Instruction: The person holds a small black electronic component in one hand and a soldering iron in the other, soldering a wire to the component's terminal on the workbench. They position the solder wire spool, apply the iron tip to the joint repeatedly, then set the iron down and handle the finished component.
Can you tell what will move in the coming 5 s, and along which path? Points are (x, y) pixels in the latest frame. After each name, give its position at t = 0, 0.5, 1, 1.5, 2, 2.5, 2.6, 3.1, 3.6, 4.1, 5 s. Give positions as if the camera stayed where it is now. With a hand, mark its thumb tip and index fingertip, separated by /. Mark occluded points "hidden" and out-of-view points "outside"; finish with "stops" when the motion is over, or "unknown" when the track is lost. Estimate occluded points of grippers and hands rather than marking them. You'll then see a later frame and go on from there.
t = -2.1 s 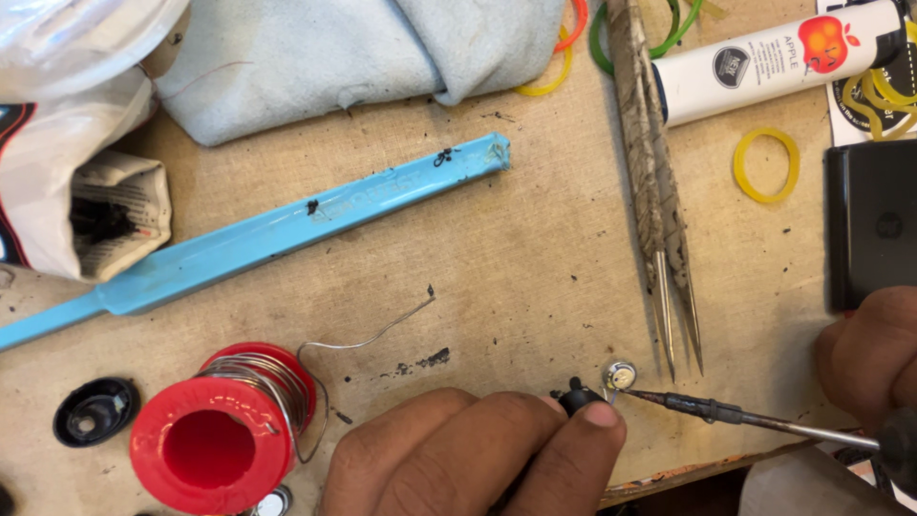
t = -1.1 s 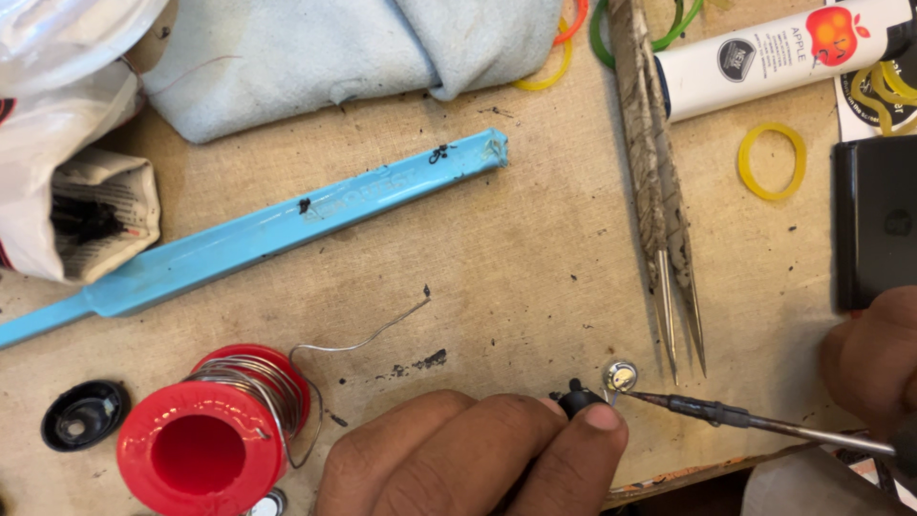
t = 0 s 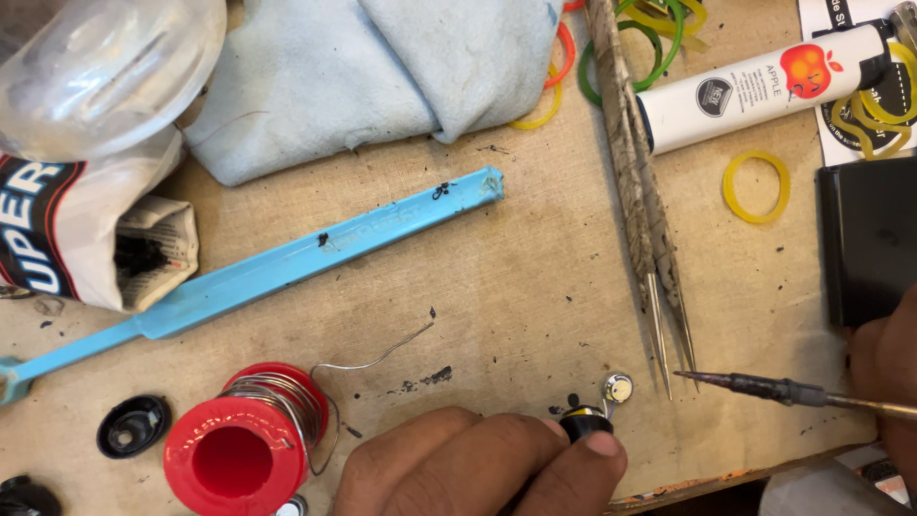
soldering iron with black handle: (838, 400) (840, 310) (684, 304) (678, 311) (679, 304) (680, 305) (689, 304) (734, 327) (718, 328) (852, 312) (855, 277)
small black earbud component with wired silver disc: (586, 421) (589, 421) (591, 417) (592, 420) (599, 422) (607, 425) (605, 424) (609, 423) (610, 420) (610, 419) (614, 412)
left hand: (603, 465)/(609, 457) (604, 476)/(613, 460) (603, 492)/(613, 452) (604, 489)/(616, 456) (603, 503)/(618, 466) (609, 484)/(622, 462) (608, 488)/(621, 463) (613, 483)/(629, 469) (611, 469)/(625, 460) (614, 477)/(627, 458) (609, 496)/(632, 446)
right hand: (678, 416)/(743, 407) (650, 414)/(709, 408) (629, 405)/(684, 392) (655, 423)/(668, 394) (650, 403)/(673, 386) (667, 401)/(674, 379) (679, 399)/(688, 375) (763, 421)/(733, 380) (769, 417)/(730, 386) outside/(896, 310) outside/(908, 160)

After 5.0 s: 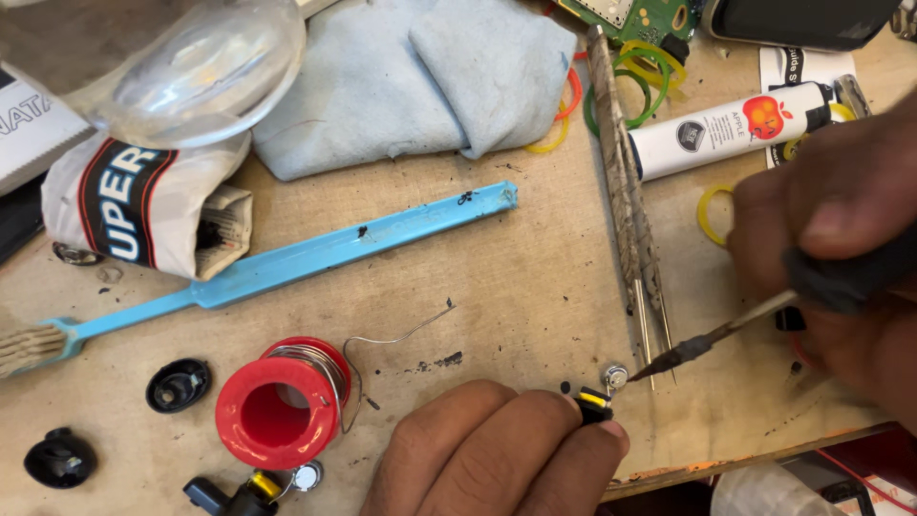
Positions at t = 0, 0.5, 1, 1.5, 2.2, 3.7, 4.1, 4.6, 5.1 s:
soldering iron with black handle: (792, 294) (759, 299) (769, 300) (773, 301) (773, 304) (772, 300) (772, 301) (769, 303) (769, 308)
left hand: (586, 480)/(608, 432) (592, 473)/(606, 442) (597, 469)/(608, 444) (593, 468)/(608, 450) (593, 470)/(610, 447) (590, 465)/(610, 437) stops
right hand: (879, 244)/(831, 202) (776, 209)/(793, 210) (785, 253)/(822, 291) (801, 254)/(814, 266) (804, 274)/(802, 270) (741, 323)/(784, 217) (770, 337)/(806, 236) (792, 317)/(798, 239) (778, 328)/(812, 255)

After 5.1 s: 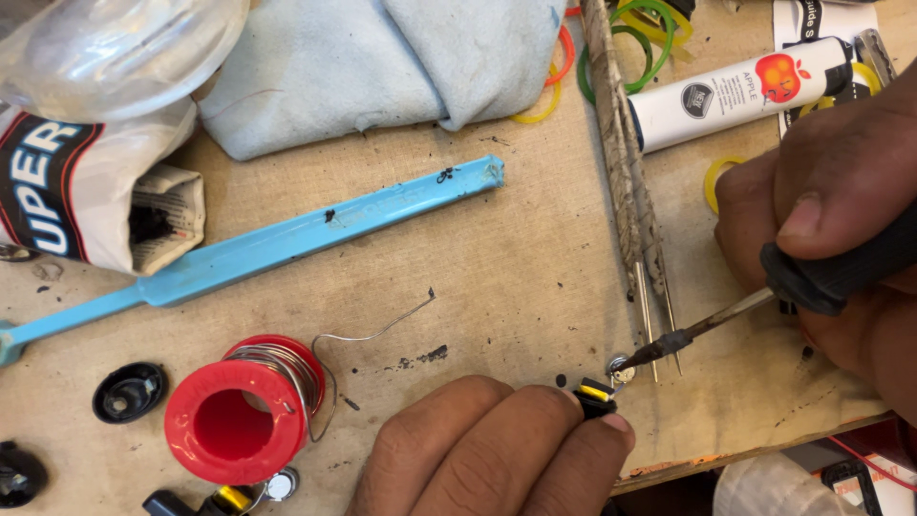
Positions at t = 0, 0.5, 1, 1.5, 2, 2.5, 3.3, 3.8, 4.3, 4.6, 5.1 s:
soldering iron with black handle: (781, 288) (777, 288) (778, 286) (777, 284) (793, 276) (791, 280) (841, 248) (830, 296) (811, 273) (694, 300) (677, 260)
small black earbud component with wired silver disc: (595, 397) (594, 397) (593, 397) (595, 394) (594, 391) (597, 394) (595, 386) (591, 380) (578, 379) (587, 388) (589, 383)
left hand: (591, 457)/(610, 428) (598, 455)/(611, 429) (603, 461)/(614, 430) (603, 452)/(616, 425) (602, 454)/(615, 421) (599, 463)/(616, 429) (603, 450)/(616, 422) (618, 426)/(582, 381) (586, 401)/(558, 366) (596, 407)/(561, 378) (593, 399)/(563, 366)
right hand: (789, 309)/(829, 229) (788, 314)/(837, 228) (725, 292)/(764, 182) (779, 295)/(818, 211) (838, 248)/(832, 210) (822, 270)/(821, 202) (814, 318)/(808, 255) (808, 366)/(767, 323) (778, 379)/(723, 351) (627, 387)/(684, 387) (651, 344)/(664, 341)

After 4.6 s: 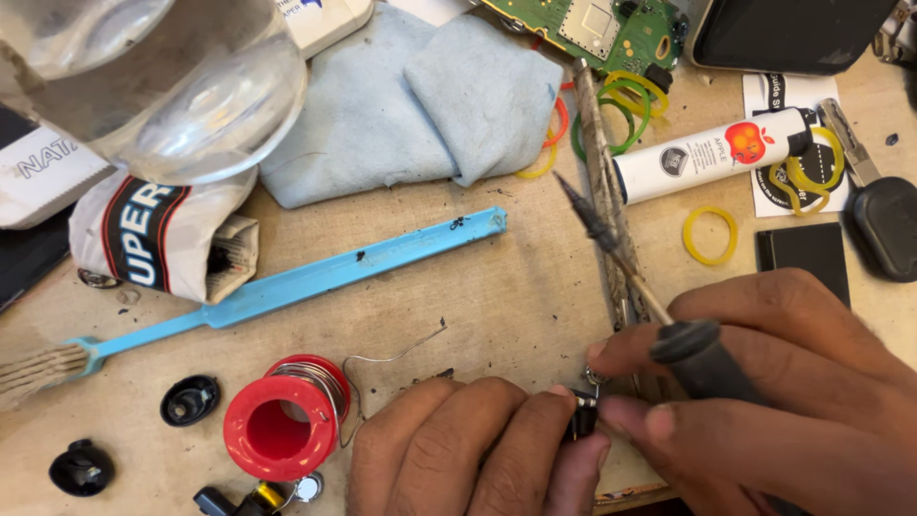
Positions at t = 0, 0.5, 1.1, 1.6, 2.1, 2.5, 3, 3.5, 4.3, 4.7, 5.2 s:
soldering iron with black handle: (679, 334) (666, 296) (685, 297) (666, 297) (680, 282) (666, 290) (682, 282) (661, 296) (677, 285) (832, 298) (833, 323)
right hand: (619, 413)/(669, 415) (644, 373)/(653, 371) (629, 379)/(672, 359) (612, 388)/(649, 370) (628, 370)/(666, 328) (616, 380)/(646, 359) (628, 381)/(662, 349) (615, 392)/(639, 382) (621, 381)/(637, 346) (792, 350)/(812, 372) (825, 287)/(831, 316)

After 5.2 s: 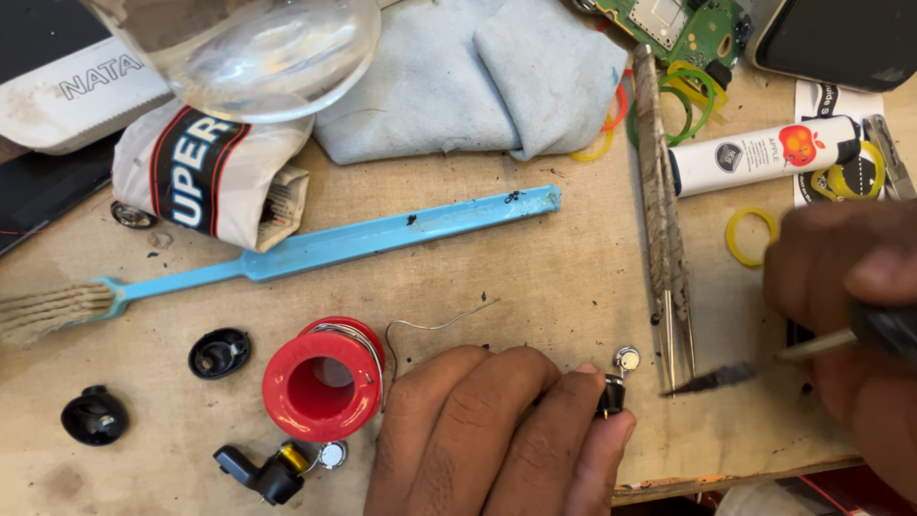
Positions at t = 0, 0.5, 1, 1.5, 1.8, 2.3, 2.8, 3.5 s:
soldering iron with black handle: (834, 340) (781, 277) (777, 281) (776, 284) (772, 285) (762, 290) stops
right hand: (831, 305)/(833, 333) (805, 208)/(817, 233) (782, 223)/(819, 237) (763, 218)/(799, 231) (755, 215)/(788, 224) (753, 205)/(804, 213) (797, 201)/(829, 209) (768, 215)/(823, 195)

